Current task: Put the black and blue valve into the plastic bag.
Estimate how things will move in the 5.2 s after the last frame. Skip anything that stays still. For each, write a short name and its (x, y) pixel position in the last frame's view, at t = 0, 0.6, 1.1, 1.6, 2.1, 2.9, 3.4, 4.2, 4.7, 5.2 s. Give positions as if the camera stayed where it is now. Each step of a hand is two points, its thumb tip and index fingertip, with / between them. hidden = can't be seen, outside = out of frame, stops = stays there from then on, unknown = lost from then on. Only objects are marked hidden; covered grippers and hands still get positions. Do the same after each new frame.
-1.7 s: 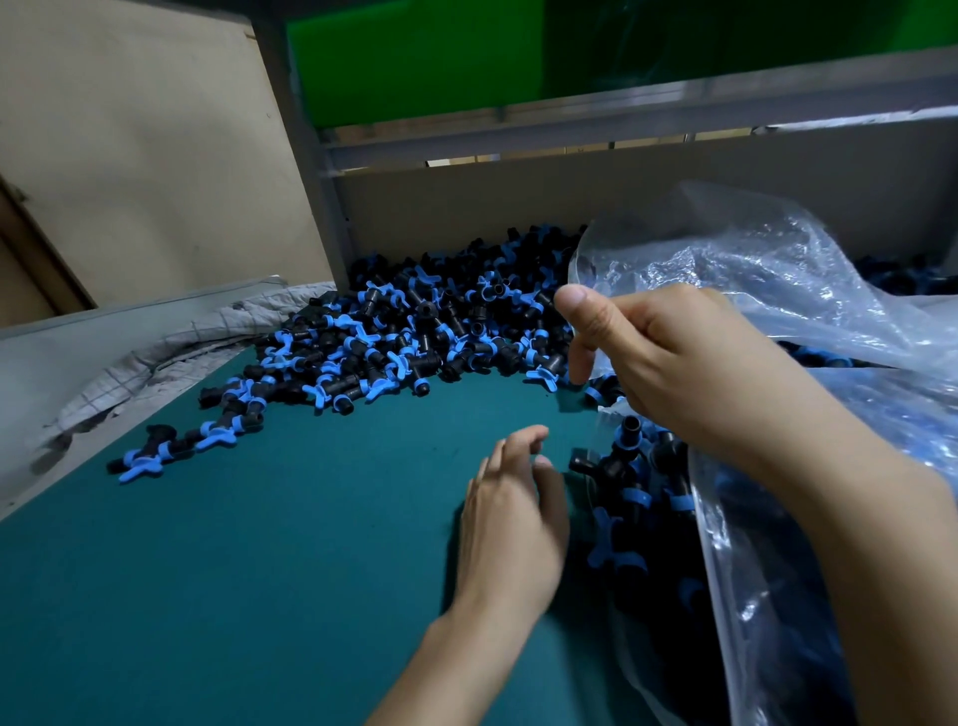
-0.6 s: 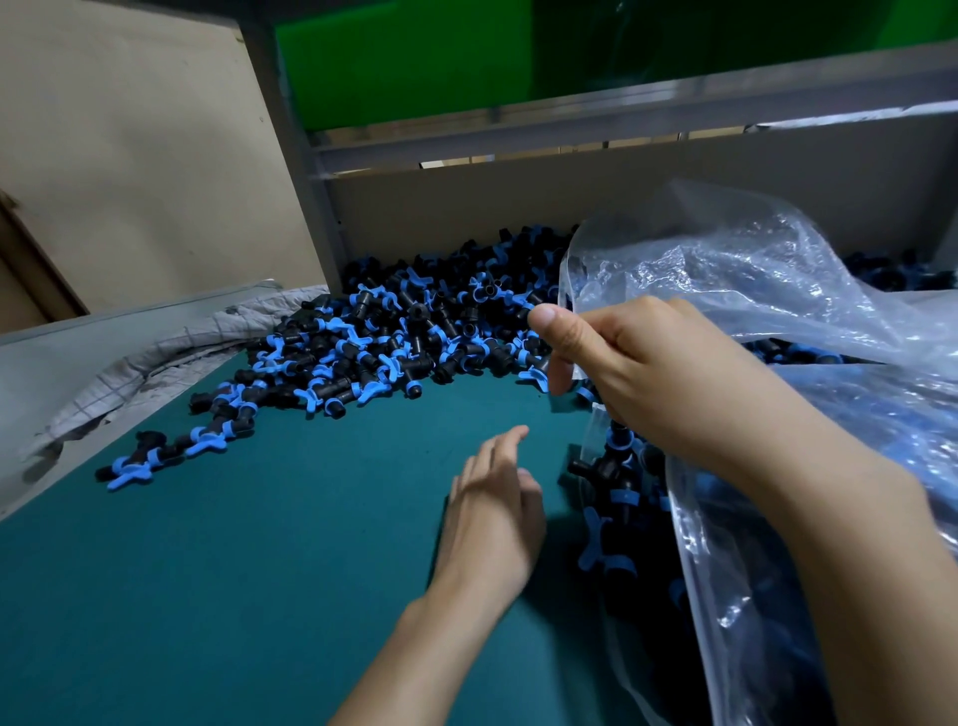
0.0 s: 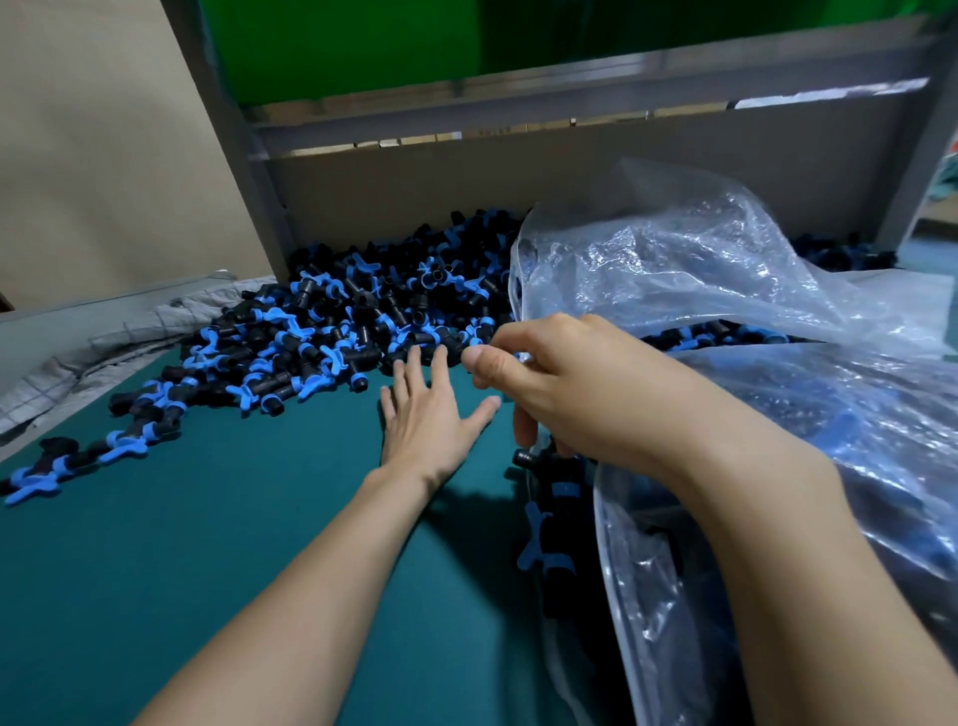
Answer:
black and blue valve: hidden hidden (466, 350) (475, 384) (449, 427) (484, 380) (485, 375) (485, 379) (510, 478) hidden
black and blue valve: hidden hidden hidden hidden (413, 443) hidden hidden hidden (375, 435) (375, 435)
clear plastic bag of valves: (692, 554) (693, 523) (695, 523) (695, 532) (698, 549) (701, 545) (701, 545) (701, 545) (697, 561) (687, 565)
left hand: (488, 400)/(437, 341) (495, 364)/(459, 320) (494, 362)/(472, 356) (487, 391)/(461, 394) (449, 446)/(435, 429) (420, 398)/(423, 349) (418, 385)/(433, 378) (422, 389)/(448, 405) (473, 422)/(499, 429) (627, 507)/(618, 499)
right hand: (465, 343)/(489, 390) (523, 297)/(526, 345) (532, 298)/(537, 342) (535, 301)/(534, 339) (534, 314)/(537, 354) (501, 335)/(500, 353) (513, 332)/(555, 391) (510, 318)/(529, 367) (522, 170)/(488, 297) (481, 197)/(467, 335)

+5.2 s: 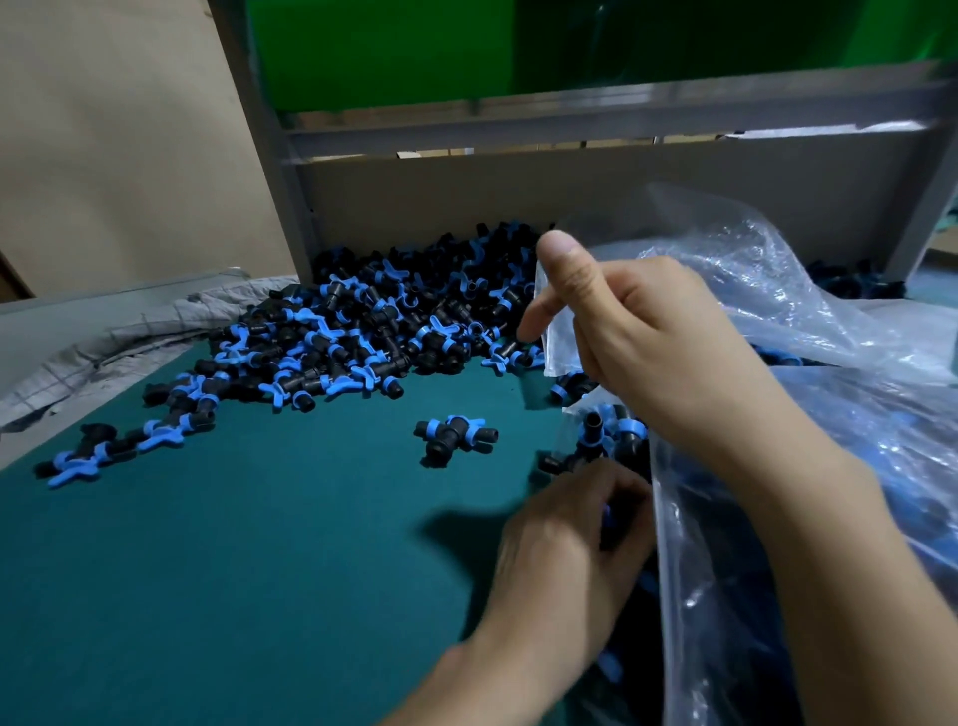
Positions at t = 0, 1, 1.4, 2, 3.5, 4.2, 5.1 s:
black and blue valve: (454, 436) (459, 434) (470, 418) (489, 391) (487, 423) hidden hidden
clear plastic bag of valves: (741, 554) (721, 536) (714, 544) (725, 545) (725, 545) (730, 551) (706, 526)
left hand: (661, 510)/(650, 503) (424, 436)/(431, 420) (419, 417)/(434, 410) (428, 393)/(456, 399) (434, 392)/(471, 397) (628, 443)/(644, 457) (426, 419)/(400, 386)
right hand: (553, 223)/(525, 344) (540, 269)/(533, 365) (529, 316)/(528, 384) (533, 381)/(528, 388) (535, 338)/(532, 377) (536, 265)/(531, 356) (522, 326)/(531, 379)

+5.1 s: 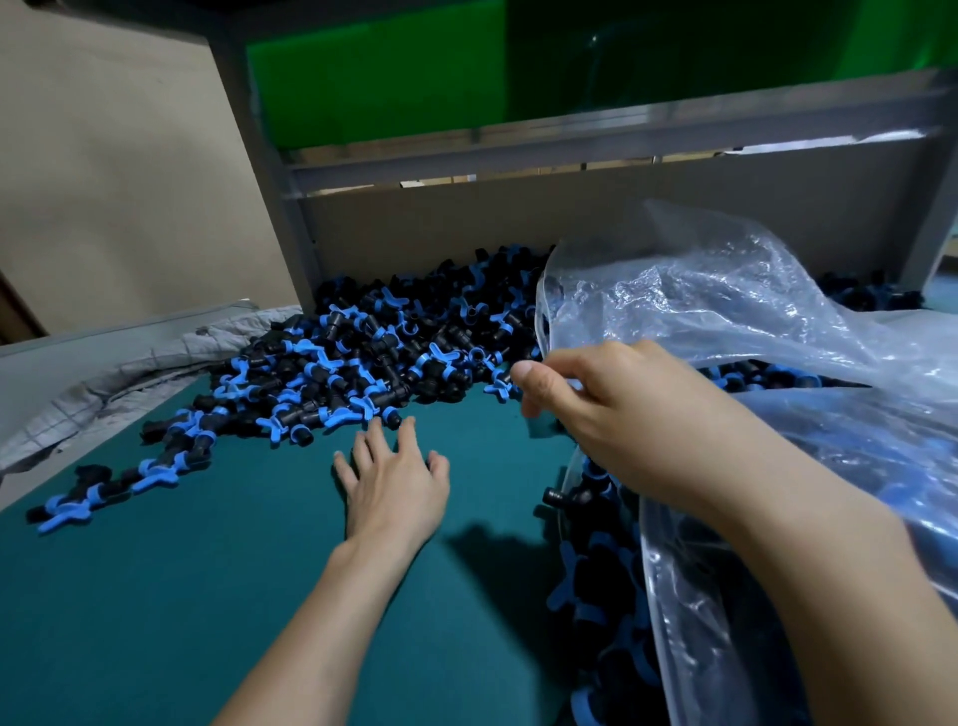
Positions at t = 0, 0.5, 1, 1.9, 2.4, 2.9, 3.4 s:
black and blue valve: (373, 409) (366, 405) (385, 420) (470, 433) (473, 424) (458, 434) (372, 453)
clear plastic bag of valves: (726, 576) (733, 571) (730, 582) (739, 586) (739, 586) (739, 586) (753, 585)
left hand: (426, 450)/(400, 416) (391, 419)/(380, 418) (351, 413)/(357, 415) (438, 425)/(458, 432) (445, 426)/(464, 407) (435, 424)/(463, 437) (444, 468)/(448, 445)
right hand: (516, 356)/(529, 411) (520, 361)/(532, 413) (522, 364)/(535, 416) (542, 429)/(536, 436) (545, 435)/(542, 422) (526, 422)/(531, 427) (529, 328)/(522, 408)

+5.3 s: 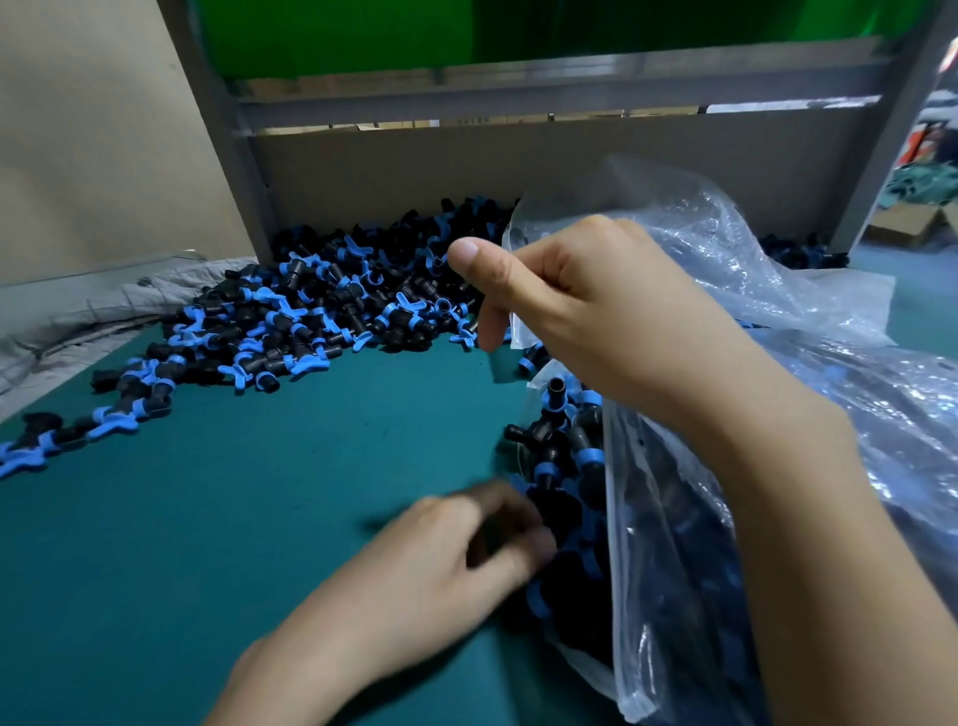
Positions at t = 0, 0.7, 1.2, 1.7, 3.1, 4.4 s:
clear plastic bag of valves: (696, 531) (697, 539) (687, 536) (676, 523) (686, 449) (672, 488)
left hand: (559, 544)/(548, 527) (621, 603)/(618, 550) (601, 563)/(623, 545) (604, 593)/(634, 537) (425, 324)/(399, 300) (453, 384)/(453, 379)
right hand: (453, 235)/(495, 348) (436, 247)/(479, 359) (429, 243)/(474, 353) (423, 261)/(475, 366) (535, 276)/(539, 321) (513, 354)/(525, 365)

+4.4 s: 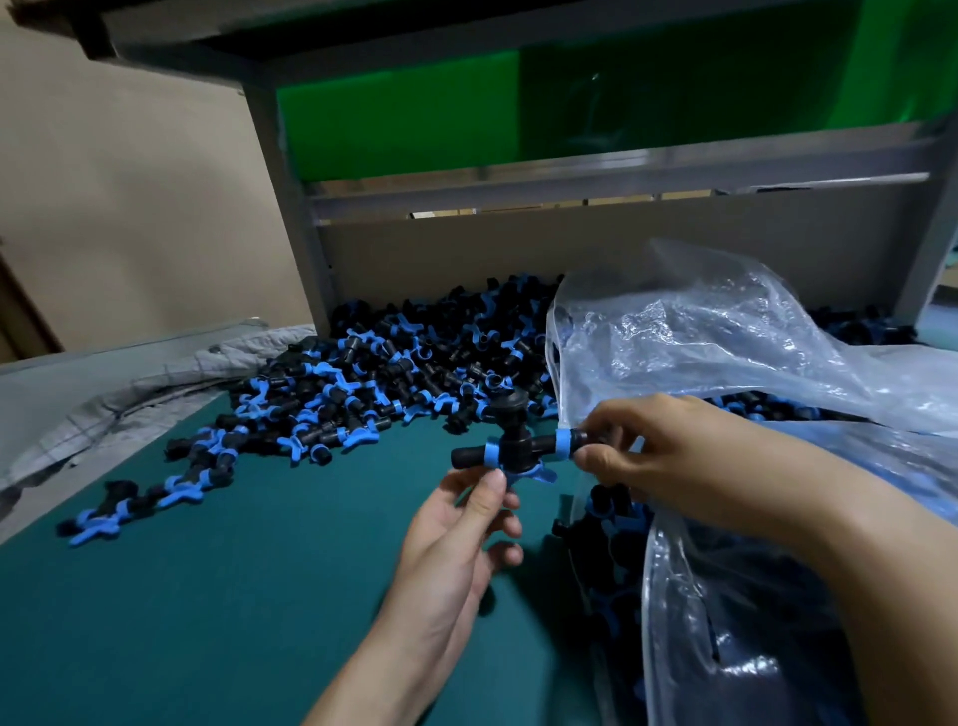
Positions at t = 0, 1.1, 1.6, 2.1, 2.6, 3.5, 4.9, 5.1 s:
black and blue valve: (516, 448) (516, 463) (524, 508) hidden hidden hidden hidden hidden
clear plastic bag of valves: (745, 602) (745, 602) (783, 687) (782, 680) (759, 655) (741, 615) (747, 631) (744, 631)
left hand: (507, 476)/(506, 471) (466, 461)/(470, 479) (479, 459)/(485, 494) (727, 670)/(753, 663) (675, 592)/(693, 601) (486, 434)/(497, 385) (451, 485)/(472, 486) (446, 476)/(460, 491)
right hand: (566, 447)/(578, 457) (567, 460)/(578, 473) (538, 402)/(553, 463) (514, 415)/(556, 468) (507, 424)/(553, 470) (542, 437)/(566, 452) (552, 449)/(565, 456) (552, 449)/(564, 456)

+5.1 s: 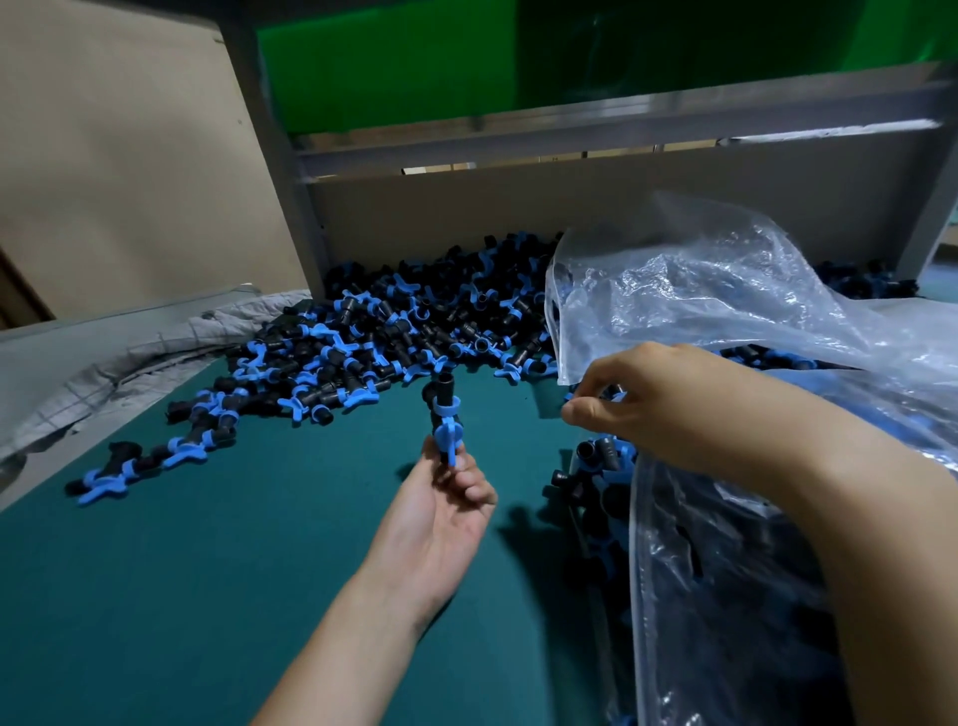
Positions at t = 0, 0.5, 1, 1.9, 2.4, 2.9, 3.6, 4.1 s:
black and blue valve: (445, 418) (511, 425) (566, 459) hidden hidden hidden hidden hidden
black and blue valve: (344, 395) (344, 395) (344, 395) (344, 395) (344, 395) (344, 395) (346, 393) (418, 418)
clear plastic bag of valves: (738, 566) (741, 567) (743, 579) (753, 578) (763, 576) (743, 565) (729, 549) (737, 567)
left hand: (448, 431)/(461, 444) (460, 422)/(471, 398) (526, 449)/(535, 426) unknown
right hand: (553, 400)/(565, 407) (553, 395)/(566, 407) (535, 380)/(559, 397) (518, 371)/(550, 384) (537, 358)/(560, 370) (541, 360)/(562, 372) (540, 363)/(559, 382) (542, 363)/(562, 384)

